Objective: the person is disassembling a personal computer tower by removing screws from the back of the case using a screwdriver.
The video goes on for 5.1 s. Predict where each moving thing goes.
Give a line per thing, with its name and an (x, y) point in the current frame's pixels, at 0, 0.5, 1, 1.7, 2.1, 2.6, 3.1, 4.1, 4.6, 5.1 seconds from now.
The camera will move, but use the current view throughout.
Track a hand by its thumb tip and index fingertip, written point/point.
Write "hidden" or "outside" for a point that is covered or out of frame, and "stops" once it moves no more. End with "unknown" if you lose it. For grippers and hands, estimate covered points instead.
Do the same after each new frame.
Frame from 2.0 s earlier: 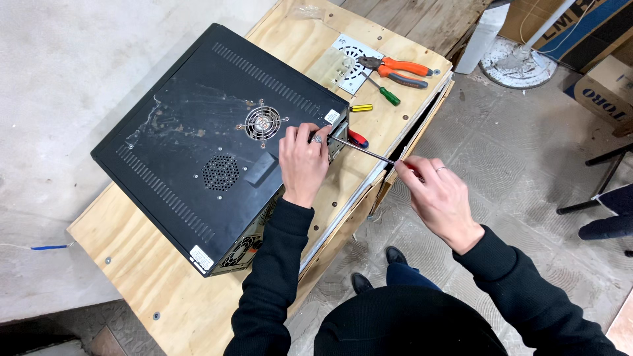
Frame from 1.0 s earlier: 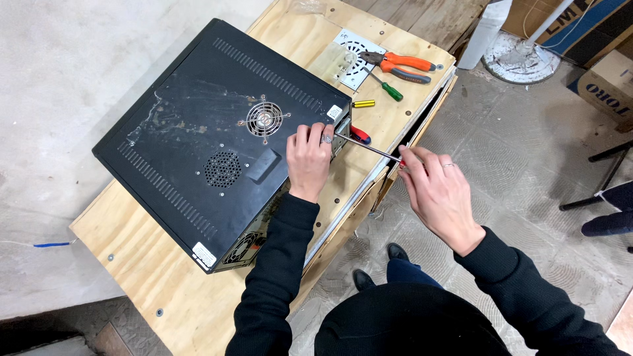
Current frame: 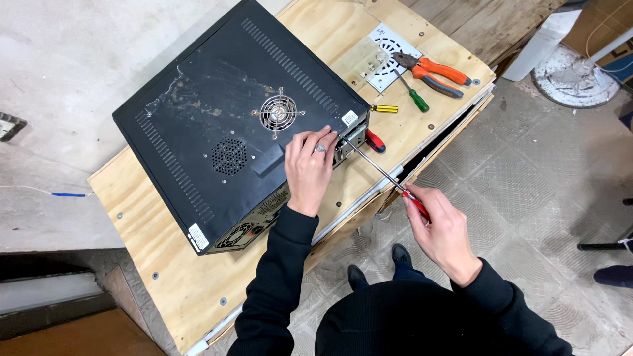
long red-handled screwdriver: (390, 179) (388, 176) (386, 176) (389, 167) (393, 169) (393, 168) (395, 171) (405, 160) (401, 159) (396, 168)
right hand: (406, 200)/(405, 187) (405, 197)/(404, 185) (404, 199)/(399, 187) (404, 183)/(415, 175) (405, 186)/(416, 177) (413, 185)/(417, 173) (416, 189)/(414, 178) (430, 172)/(428, 163) (427, 172)/(425, 164) (412, 188)/(409, 180)

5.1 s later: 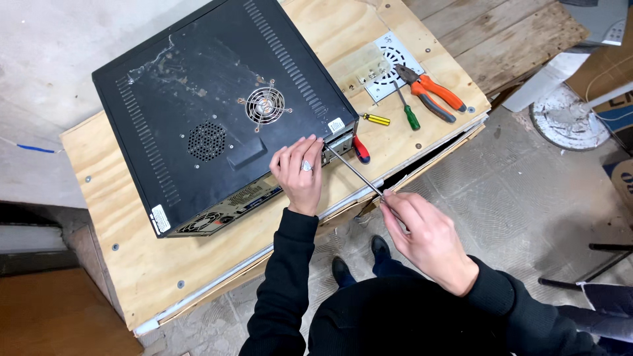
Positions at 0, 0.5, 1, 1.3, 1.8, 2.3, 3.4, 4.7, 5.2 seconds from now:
long red-handled screwdriver: (370, 185) (367, 181) (371, 181) (372, 186) (375, 185) (397, 191) (432, 116) (435, 131) (359, 201)
left hand: (320, 143)/(321, 140) (320, 144)/(321, 139) (324, 142)/(327, 139) (326, 141)/(327, 142) (331, 140)/(326, 141) (332, 139)/(331, 141) (403, 127)/(402, 123) (401, 144)/(404, 135) (261, 216)/(262, 205)
right hand: (382, 208)/(380, 200) (390, 204)/(383, 186) (386, 205)/(388, 198) (387, 209)/(387, 203) (392, 207)/(391, 197) (419, 215)/(416, 204) (444, 140)/(442, 128) (455, 160)/(459, 139) (382, 219)/(382, 206)

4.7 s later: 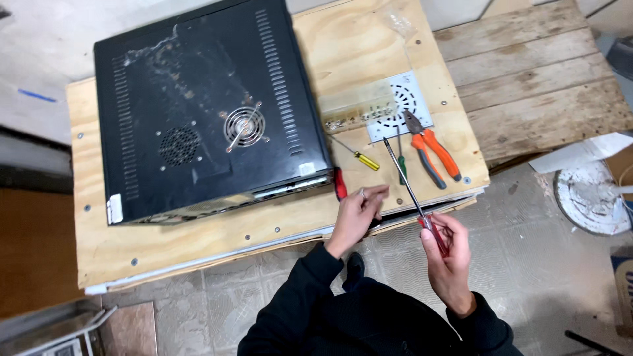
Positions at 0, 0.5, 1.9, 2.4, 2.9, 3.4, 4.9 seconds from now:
long red-handled screwdriver: (414, 198) (314, 245) (190, 265) (186, 269) (182, 272) (183, 271) (180, 267)
left hand: (380, 196)/(388, 187) (213, 231)/(215, 223) (146, 216)/(140, 209) (151, 215)/(144, 206) (155, 212)/(152, 208) (152, 212)/(151, 209) (150, 213)/(149, 210)
right hand: (424, 234)/(436, 214) (330, 271)/(334, 258) (197, 293)/(203, 284) (188, 297)/(196, 288) (183, 300)/(190, 292) (183, 298)/(191, 291) (184, 298)/(194, 287)

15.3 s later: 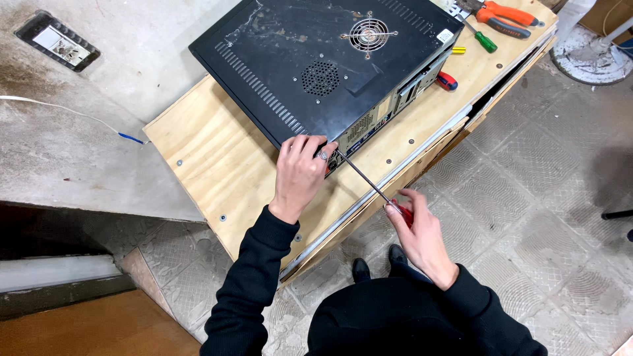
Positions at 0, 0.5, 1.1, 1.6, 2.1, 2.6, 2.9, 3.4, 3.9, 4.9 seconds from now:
long red-handled screwdriver: (377, 190) (377, 185) (387, 183) (408, 154) (419, 142) (419, 138) (419, 138) (421, 139) (412, 144) (382, 187)
left hand: (325, 148)/(331, 147) (328, 148)/(330, 146) (329, 150)/(331, 147) (331, 153)/(329, 158) (324, 160)/(324, 163) (327, 157)/(326, 160) (332, 153)/(327, 158) (331, 152)/(326, 155) (324, 155)/(320, 147) (327, 154)/(326, 147)
right hand: (389, 210)/(399, 195) (392, 206)/(398, 198) (396, 204)/(407, 194) (429, 168)/(433, 154) (443, 149)/(444, 136) (443, 145)/(443, 132) (444, 146)/(442, 133) (446, 146)/(446, 134) (438, 152)/(434, 141) (397, 205)/(400, 197)

